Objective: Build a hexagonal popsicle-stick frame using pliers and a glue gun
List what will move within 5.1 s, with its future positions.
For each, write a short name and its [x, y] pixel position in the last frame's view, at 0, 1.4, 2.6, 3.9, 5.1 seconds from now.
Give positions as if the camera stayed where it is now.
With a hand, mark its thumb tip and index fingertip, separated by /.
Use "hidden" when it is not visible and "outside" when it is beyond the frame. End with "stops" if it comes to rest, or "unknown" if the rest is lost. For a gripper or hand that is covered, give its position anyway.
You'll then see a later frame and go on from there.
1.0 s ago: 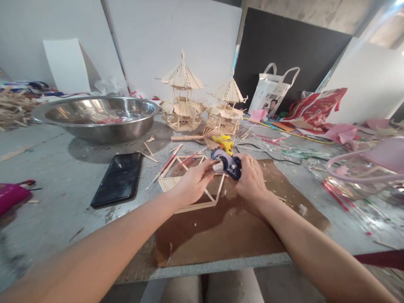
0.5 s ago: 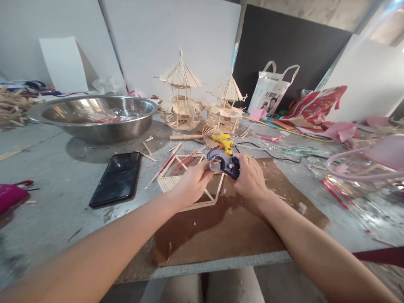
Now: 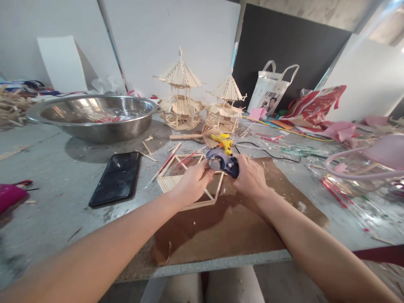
blue-handled cutting pliers: [229, 164] [236, 157] [229, 165] [238, 158] [237, 158]
short wooden stick: [211, 165] [214, 165] [211, 168] [203, 196] [205, 199]
left hand: [213, 170]/[211, 178] [216, 167]/[219, 174] [215, 171]/[209, 181] [199, 202]/[201, 203] [204, 204]/[204, 204]
right hand: [232, 172]/[232, 162] [236, 168]/[236, 153] [234, 174]/[233, 163] [237, 169]/[239, 159] [237, 170]/[238, 158]

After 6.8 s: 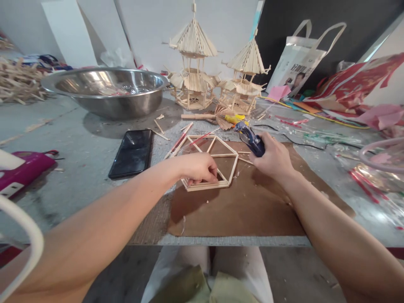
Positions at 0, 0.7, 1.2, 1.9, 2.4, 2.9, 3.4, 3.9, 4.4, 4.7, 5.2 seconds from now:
blue-handled cutting pliers: [254, 141] [262, 136] [260, 138] [259, 138] [258, 139] [256, 141] [251, 151] [257, 144] [256, 140] [252, 142] [251, 142]
short wooden stick: [213, 182] [212, 183] [211, 183] [212, 182] [215, 181] [219, 155] [224, 145] [230, 154] [230, 147] stops
left hand: [217, 184]/[212, 185] [215, 184]/[213, 186] [213, 185]/[213, 188] [214, 184]/[215, 186] [213, 184]/[220, 183] [222, 158]/[224, 153] [232, 150]/[228, 146] [225, 160]/[230, 158] [227, 157]/[223, 161] stops
right hand: [252, 153]/[253, 140] [258, 148]/[261, 137] [257, 149]/[259, 139] [257, 150]/[258, 138] [256, 150]/[258, 138] [249, 151]/[250, 143] [244, 162]/[239, 152] [246, 156]/[244, 150] [252, 151]/[253, 135] [250, 151]/[253, 135] [251, 150]/[254, 138]

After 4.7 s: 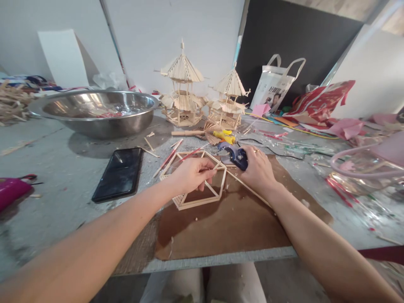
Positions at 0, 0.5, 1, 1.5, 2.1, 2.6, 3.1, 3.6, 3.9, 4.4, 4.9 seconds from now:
blue-handled cutting pliers: [238, 157] [238, 157] [238, 158] [238, 157] [249, 150] [255, 156] [261, 164] stops
short wooden stick: [217, 166] [217, 166] [217, 166] [218, 166] [217, 165] [214, 174] [211, 184] [210, 189] [205, 197] stops
left hand: [216, 173]/[213, 177] [217, 173]/[214, 178] [218, 174]/[213, 179] [219, 174]/[215, 178] [215, 176]/[210, 178] [208, 184]/[209, 180] [205, 193]/[206, 191] [206, 195]/[208, 196] [205, 199]/[204, 200] [205, 201]/[201, 204] [204, 199]/[201, 204]
right hand: [237, 165]/[239, 150] [238, 165]/[240, 154] [237, 166]/[241, 156] [238, 165]/[242, 158] [244, 157]/[253, 151] [249, 159]/[261, 156] [220, 182]/[217, 184] [216, 189]/[213, 191] [220, 184]/[216, 183] stops

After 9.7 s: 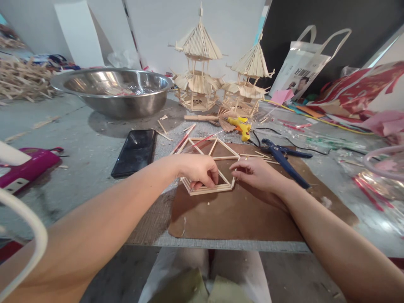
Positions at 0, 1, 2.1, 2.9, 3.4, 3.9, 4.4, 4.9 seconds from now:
short wooden stick: [213, 186] [212, 186] [212, 186] [223, 170] [214, 154] [214, 147] [210, 145] [212, 143]
yellow hot glue gun: [241, 125] [241, 125] [241, 125] [241, 125] [241, 125] [242, 118] [242, 112] [260, 106]
left hand: [213, 190]/[214, 191] [213, 188]/[215, 191] [212, 189]/[215, 190] [216, 177]/[221, 175] [220, 156]/[218, 155] [219, 147]/[219, 149] [217, 145]/[215, 144] [219, 143]/[216, 142]
right hand: [233, 174]/[230, 173] [233, 174]/[230, 174] [234, 174]/[230, 173] [273, 142]/[269, 142] [248, 129]/[249, 133] unknown

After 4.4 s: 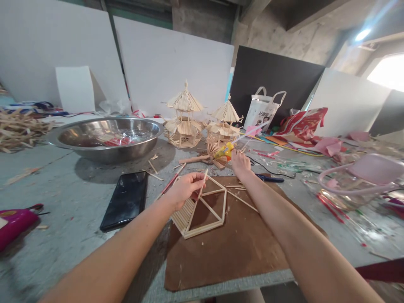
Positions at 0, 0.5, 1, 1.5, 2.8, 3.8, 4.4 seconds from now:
short wooden stick: [203, 184] [204, 182] [205, 182] [207, 183] [208, 184] [203, 178] [198, 172]
yellow hot glue gun: [226, 150] [238, 147] [250, 168] [245, 177] [247, 176] [246, 181] [240, 192]
left hand: [209, 184]/[207, 182] [210, 182]/[208, 180] [210, 182]/[210, 181] [211, 183]/[213, 182] [212, 185]/[214, 184] [206, 176]/[207, 175] [200, 169]/[199, 172]
right hand: [235, 156]/[232, 153] [239, 159]/[239, 156] [242, 179]/[243, 178] [237, 186]/[239, 188] [237, 185]/[241, 188] [236, 190]/[240, 194] [230, 204]/[233, 202]

